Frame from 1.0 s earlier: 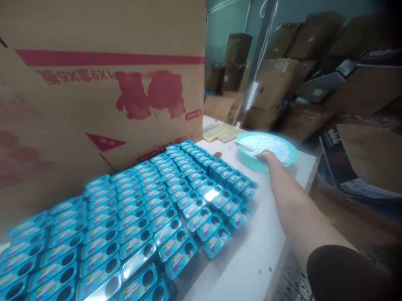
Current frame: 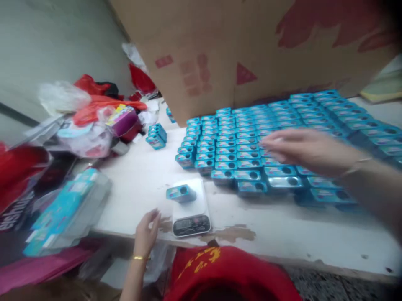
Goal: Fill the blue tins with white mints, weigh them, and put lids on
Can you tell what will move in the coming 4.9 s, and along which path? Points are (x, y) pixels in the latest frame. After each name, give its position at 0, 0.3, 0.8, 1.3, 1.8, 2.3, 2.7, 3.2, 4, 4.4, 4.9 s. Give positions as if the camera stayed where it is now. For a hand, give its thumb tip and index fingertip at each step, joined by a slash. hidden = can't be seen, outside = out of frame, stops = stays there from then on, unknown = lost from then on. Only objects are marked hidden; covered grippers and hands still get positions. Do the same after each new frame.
blue mint tin: (181, 194) (181, 194) (181, 194) (181, 194) (181, 194) (181, 194) (181, 194) (181, 194) (181, 194) (180, 193) (186, 201)
left hand: (159, 217)/(158, 212) (161, 220)/(162, 215) (163, 219)/(164, 214) (164, 218)/(164, 214) (165, 218)/(164, 213) (164, 218)/(164, 213) (165, 218)/(165, 213) (165, 218)/(165, 213) (163, 214)/(162, 208) (181, 201)/(175, 186) (177, 204)/(180, 195)

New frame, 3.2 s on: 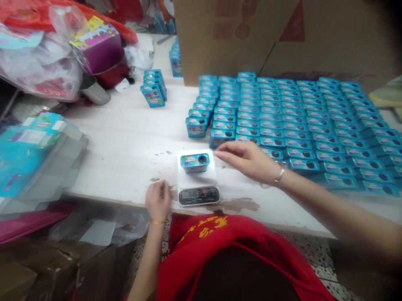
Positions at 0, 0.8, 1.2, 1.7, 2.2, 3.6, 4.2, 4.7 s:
blue mint tin: (195, 162) (195, 162) (194, 162) (201, 171) (201, 171) (192, 131) stops
blue mint tin: (153, 95) (153, 95) (153, 95) (153, 95) (153, 95) (152, 92) (201, 158) (194, 162)
left hand: (168, 187)/(167, 182) (168, 183)/(167, 177) (196, 171)/(190, 153) (191, 173)/(198, 163) (200, 176)/(199, 164) (155, 97)/(153, 96) (205, 165)/(205, 152) (165, 171)/(162, 167)
right hand: (214, 157)/(216, 161) (237, 181)/(245, 192) (236, 179)/(239, 191) (219, 170)/(215, 171) (218, 161)/(215, 165) unknown

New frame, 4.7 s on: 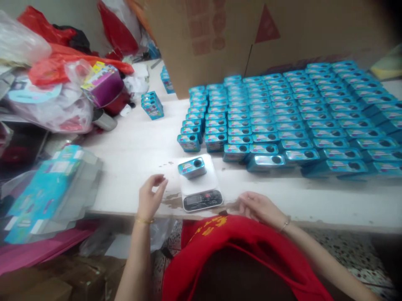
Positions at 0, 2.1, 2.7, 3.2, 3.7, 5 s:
right hand: (237, 195)/(242, 206) outside unknown

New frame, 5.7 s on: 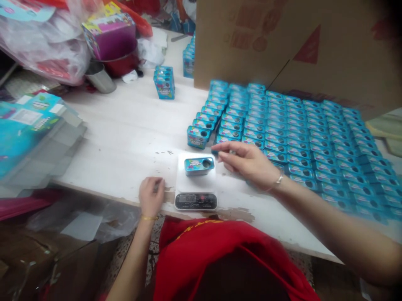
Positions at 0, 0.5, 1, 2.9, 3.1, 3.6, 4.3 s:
blue mint tin: (199, 166) (199, 166) (202, 164) (197, 144) stops
blue mint tin: (165, 88) (165, 88) (165, 88) (140, 126) (135, 152) (128, 157) (169, 168)
blue mint tin: (165, 77) (165, 77) (165, 77) (146, 118) (140, 144) (133, 145) (133, 145)
blue mint tin: (165, 70) (165, 70) (165, 70) (143, 109) (138, 135) (131, 133) (131, 133)
handful of white mints: hidden (241, 201) (236, 207) hidden hidden (234, 211) hidden
left hand: (163, 182)/(163, 182) (164, 182)/(164, 182) (200, 175)/(203, 156) (147, 126)/(151, 113) (144, 154)/(146, 136) (128, 165)/(119, 149) (166, 176)/(162, 175)
right hand: (220, 156)/(212, 151) (234, 192)/(231, 186) (232, 194)/(226, 196) unknown

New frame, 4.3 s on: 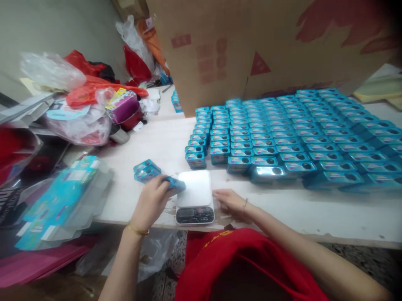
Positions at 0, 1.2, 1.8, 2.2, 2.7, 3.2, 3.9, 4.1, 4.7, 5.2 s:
blue mint tin: (174, 184) (191, 189) (191, 189) (191, 189) (191, 189) (191, 189) (191, 189) (193, 189) (202, 190) (199, 189)
left hand: (173, 190)/(171, 191) (181, 213)/(184, 220) (178, 214)/(180, 215) (179, 213)/(181, 214) (178, 212)/(179, 214) (178, 212)/(179, 214) (181, 205)/(176, 196) (194, 201)/(184, 185) (193, 198)/(199, 187) (198, 196)/(194, 186)
right hand: (212, 193)/(210, 198) (218, 196)/(218, 195) (196, 184)/(191, 186) (194, 180)/(194, 182) (203, 179)/(199, 178) (196, 180)/(190, 180) (231, 191)/(229, 191) (226, 190)/(224, 194) (215, 187)/(211, 191) (219, 190)/(214, 192)

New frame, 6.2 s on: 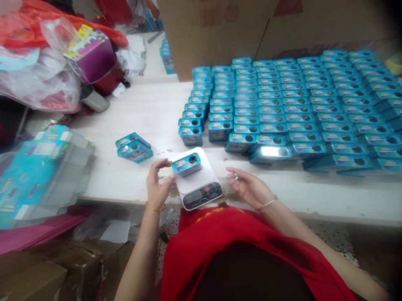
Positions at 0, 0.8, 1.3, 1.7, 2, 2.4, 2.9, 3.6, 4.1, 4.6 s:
blue mint tin: (187, 164) (199, 173) (201, 171) (206, 174) (216, 166) (239, 149) stops
blue mint tin: (135, 151) (135, 151) (135, 151) (135, 151) (135, 151) (135, 151) (135, 150) (193, 162) (185, 166) (185, 166)
handful of white mints: (236, 177) (219, 180) (222, 173) hidden hidden hidden hidden hidden hidden hidden
left hand: (174, 174)/(166, 161) (190, 176)/(192, 165) (193, 177)/(196, 164) (209, 178)/(208, 167) (216, 173)/(214, 162) (238, 156)/(236, 142) (141, 155)/(136, 152) (197, 168)/(193, 161) (155, 175)/(152, 169) (177, 183)/(174, 170)
right hand: (235, 172)/(230, 170) (218, 172)/(212, 174) (221, 168)/(217, 169) (224, 155)/(215, 154) (257, 153)/(246, 152) (253, 174)/(245, 177) (238, 178)/(232, 181) (238, 182)/(234, 184) (234, 186)/(231, 187) (220, 173)/(216, 173)

